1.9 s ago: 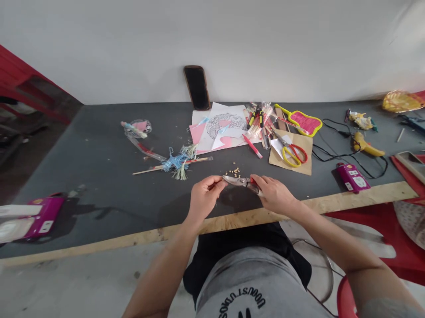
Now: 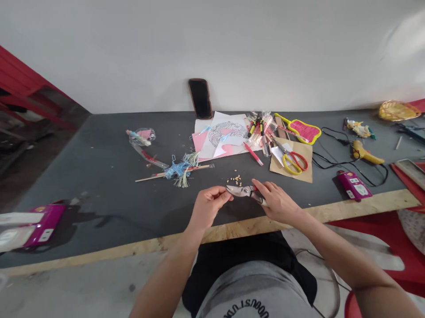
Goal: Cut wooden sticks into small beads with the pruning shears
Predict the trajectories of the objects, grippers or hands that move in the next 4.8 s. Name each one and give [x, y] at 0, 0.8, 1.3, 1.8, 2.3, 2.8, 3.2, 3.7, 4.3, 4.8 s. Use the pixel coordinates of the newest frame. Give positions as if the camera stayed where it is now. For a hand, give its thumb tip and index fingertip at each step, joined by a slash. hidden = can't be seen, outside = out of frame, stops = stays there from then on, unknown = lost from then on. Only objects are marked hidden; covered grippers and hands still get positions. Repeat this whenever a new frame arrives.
right hand: [264, 203]/[253, 181] [260, 202]/[251, 182] [264, 204]/[253, 189] [264, 202]/[250, 183] [265, 204]/[255, 189] [266, 204]/[252, 183] [269, 202]/[258, 188] [264, 206]/[256, 196] [261, 204]/[251, 183] [261, 204]/[251, 184]

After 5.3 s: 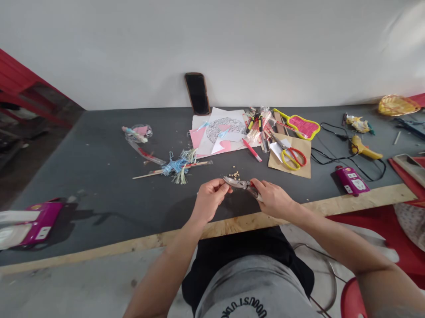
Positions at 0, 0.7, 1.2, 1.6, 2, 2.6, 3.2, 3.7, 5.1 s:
left hand: [233, 184]/[232, 188] [232, 194]/[229, 199] [233, 189]/[230, 195] [234, 188]/[230, 193] [232, 187]/[227, 193] [234, 183]/[230, 187] [233, 187]/[228, 192] stops

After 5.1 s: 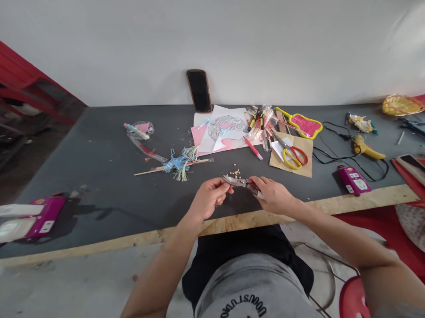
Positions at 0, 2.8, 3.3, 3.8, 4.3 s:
pruning shears with red and white handles: [244, 182] [246, 187] [250, 191] [255, 201] [253, 192]
red hand fan with yellow rim and handle: [304, 125] [303, 124] [328, 83] [175, 212] [177, 227]
left hand: [234, 185]/[231, 189] [235, 191]/[233, 196] [241, 196]/[239, 200] [249, 208]/[249, 212] [248, 195]/[245, 197]
right hand: [257, 196]/[250, 180] [311, 112]/[315, 115] [360, 65]/[360, 57] [185, 188]/[179, 185] [223, 162]/[214, 159]

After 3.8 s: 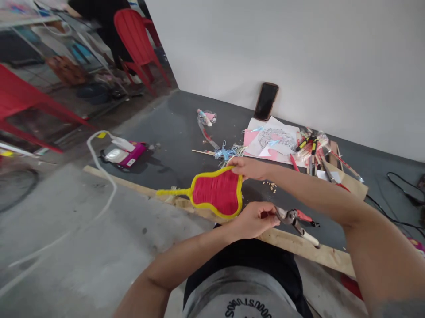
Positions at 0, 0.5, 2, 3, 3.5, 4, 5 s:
pruning shears with red and white handles: [292, 217] [294, 207] [276, 179] [275, 181] [276, 181] [293, 173] [277, 179]
red hand fan with yellow rim and handle: [216, 193] [209, 205] stops
left hand: [284, 221]/[281, 225] [289, 208]/[282, 209] [269, 174]/[263, 178] [270, 174]/[262, 179] [266, 168]/[259, 173] [267, 164]/[261, 167] [268, 173]/[266, 174]
right hand: [229, 176]/[225, 172] [274, 169]/[264, 162] [286, 191]/[281, 187] [287, 192]/[282, 173] [291, 193]/[283, 177] [293, 182]/[293, 183] [286, 190]/[282, 184]

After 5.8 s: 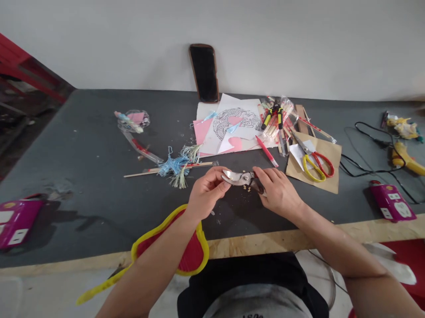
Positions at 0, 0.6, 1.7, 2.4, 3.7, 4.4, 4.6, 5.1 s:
pruning shears with red and white handles: [248, 178] [246, 178] [247, 178] [247, 182] [247, 178] [247, 181] [246, 183] [265, 165]
left hand: [231, 182]/[230, 186] [229, 181]/[228, 184] [230, 183]/[229, 185] [233, 185]/[231, 186] [230, 181]/[227, 183] [232, 184]/[229, 185] [231, 185]/[227, 189] [224, 173]/[224, 175]
right hand: [261, 188]/[253, 169] [259, 185]/[249, 165] [260, 185]/[249, 165] [265, 190]/[250, 173] [260, 184]/[249, 165] [261, 186]/[248, 173] [262, 190]/[246, 174] [269, 174]/[266, 170]

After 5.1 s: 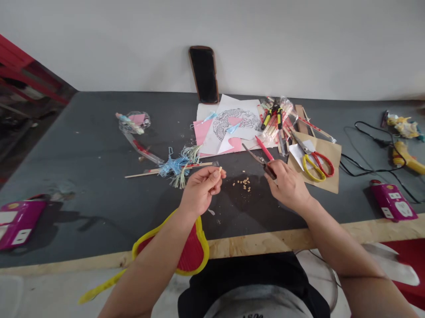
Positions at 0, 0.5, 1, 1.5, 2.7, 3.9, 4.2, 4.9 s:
pruning shears with red and white handles: [265, 165] [251, 174] [247, 177] stops
left hand: [224, 173]/[223, 175] [230, 175]/[227, 177] [233, 179]/[228, 184] [232, 180]/[227, 185] [231, 181]/[226, 187] [229, 189]/[227, 191] [231, 188]/[228, 192] [231, 183]/[229, 190]
right hand: [268, 174]/[265, 170] [259, 184]/[256, 180] [257, 184]/[256, 182] [254, 190]/[254, 182] [260, 184]/[254, 164] [263, 182]/[256, 170] [266, 179]/[259, 174] [263, 182]/[256, 168]

